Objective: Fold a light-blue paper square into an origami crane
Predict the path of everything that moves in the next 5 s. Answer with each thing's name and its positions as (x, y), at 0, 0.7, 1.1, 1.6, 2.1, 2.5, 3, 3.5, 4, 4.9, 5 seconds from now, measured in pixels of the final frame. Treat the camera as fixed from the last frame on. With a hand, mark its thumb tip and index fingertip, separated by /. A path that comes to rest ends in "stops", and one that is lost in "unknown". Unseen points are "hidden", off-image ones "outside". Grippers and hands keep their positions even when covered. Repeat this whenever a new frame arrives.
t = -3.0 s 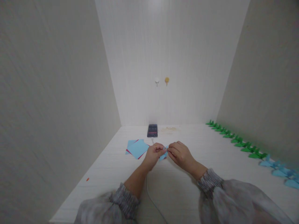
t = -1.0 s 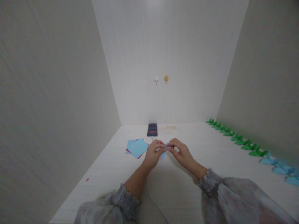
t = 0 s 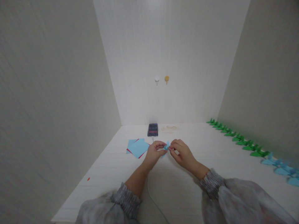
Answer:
light-blue origami crane: (167, 147) (167, 152) (166, 153) (167, 151) (166, 149) (164, 147) (160, 145) (164, 144) (159, 147) stops
left hand: (167, 151)/(166, 145) (167, 155)/(163, 148) (166, 154)/(164, 157) (164, 150)/(163, 154) (162, 149)/(161, 152) (160, 148)/(158, 151) (156, 146)/(154, 148) (161, 144)/(160, 148) (157, 145)/(156, 147) (158, 146)/(159, 149) (158, 146)/(160, 149)
right hand: (171, 150)/(169, 151) (168, 149)/(169, 152) (167, 151)/(171, 157) (170, 149)/(174, 154) (170, 149)/(172, 153) (171, 148)/(173, 153) (174, 141)/(174, 147) (171, 144)/(168, 141) (168, 150)/(163, 148) (171, 146)/(167, 146) (172, 146)/(167, 146)

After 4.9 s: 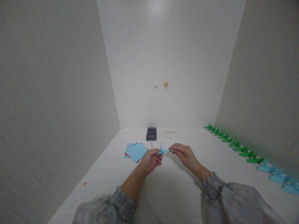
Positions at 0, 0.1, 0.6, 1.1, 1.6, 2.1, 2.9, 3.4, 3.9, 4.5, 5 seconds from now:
light-blue origami crane: (163, 151) (163, 152) (163, 151) (164, 151) (164, 151) (164, 151) (164, 150) (167, 151) (168, 151) (169, 150) (171, 150)
left hand: (159, 150)/(161, 153) (160, 150)/(161, 153) (160, 150)/(162, 153) (160, 150)/(162, 153) (161, 150)/(162, 153) (161, 149)/(162, 153) (160, 149)/(161, 153) (164, 151)/(164, 155) (165, 151)/(164, 155) (169, 155)/(167, 159) (168, 155)/(166, 158)
right hand: (173, 150)/(169, 151) (173, 150)/(169, 151) (174, 151)/(170, 148) (175, 151)/(171, 148) (175, 152)/(170, 149) (177, 150)/(170, 148) (174, 152)/(170, 145) (175, 149)/(172, 141) (175, 148)/(171, 140) (174, 151)/(169, 147) (175, 151)/(170, 148)

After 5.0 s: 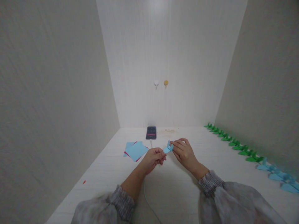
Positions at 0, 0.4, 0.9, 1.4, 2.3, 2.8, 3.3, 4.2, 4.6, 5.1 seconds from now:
left hand: (165, 153)/(163, 156) (165, 154)/(162, 155) (164, 153)/(161, 154) (157, 144)/(162, 146) (165, 155)/(162, 147) (165, 157)/(165, 152) (165, 157)/(165, 152) (165, 155)/(161, 147) (165, 154)/(159, 145) (165, 152)/(163, 155)
right hand: (172, 149)/(168, 146) (172, 149)/(168, 146) (172, 149)/(168, 146) (171, 150)/(166, 146) (169, 152)/(165, 147) (169, 153)/(171, 155) (169, 152)/(172, 158) (172, 154)/(167, 143) (167, 152)/(169, 152) (171, 147)/(172, 150)

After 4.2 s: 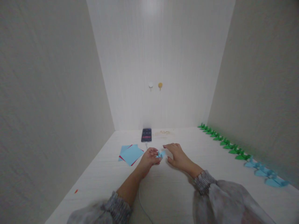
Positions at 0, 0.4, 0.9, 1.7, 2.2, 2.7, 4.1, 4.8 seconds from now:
light-blue origami crane: (160, 155) (160, 153) (163, 150) (170, 147) (234, 163) outside (294, 192) (295, 191)
left hand: (161, 159)/(157, 151) (162, 158)/(155, 148) (161, 155)/(159, 158) (160, 154)/(160, 156) (166, 163)/(167, 164) (168, 165)/(168, 167) stops
right hand: (168, 157)/(164, 147) (164, 155)/(165, 156) (167, 151)/(168, 154) (174, 147)/(174, 150) (240, 165)/(236, 166) outside outside outside/(298, 191)

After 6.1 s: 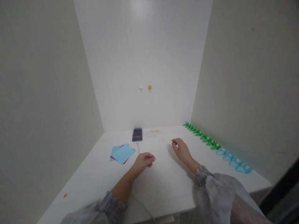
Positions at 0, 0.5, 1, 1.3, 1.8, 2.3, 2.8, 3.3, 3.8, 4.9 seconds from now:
light-blue paper square: (123, 154) (123, 154) (122, 151) (121, 149) (122, 148) (122, 147) (123, 150) (123, 151) (123, 151) (149, 152)
left hand: (154, 158)/(154, 160) (132, 153)/(127, 150) (129, 154)/(129, 153) (128, 152)/(127, 154) (125, 151)/(125, 146) (125, 151)/(124, 148) (129, 156)/(127, 149) (129, 155)/(125, 150) (128, 155)/(126, 151) (142, 145)/(142, 147)
right hand: (173, 144)/(171, 142) (151, 154)/(149, 153) (149, 156)/(146, 156) (150, 156)/(147, 156) (150, 155)/(147, 157) (150, 155)/(147, 157) (150, 156)/(147, 157) (150, 156)/(147, 158) (150, 157)/(147, 159) (152, 148)/(149, 150)

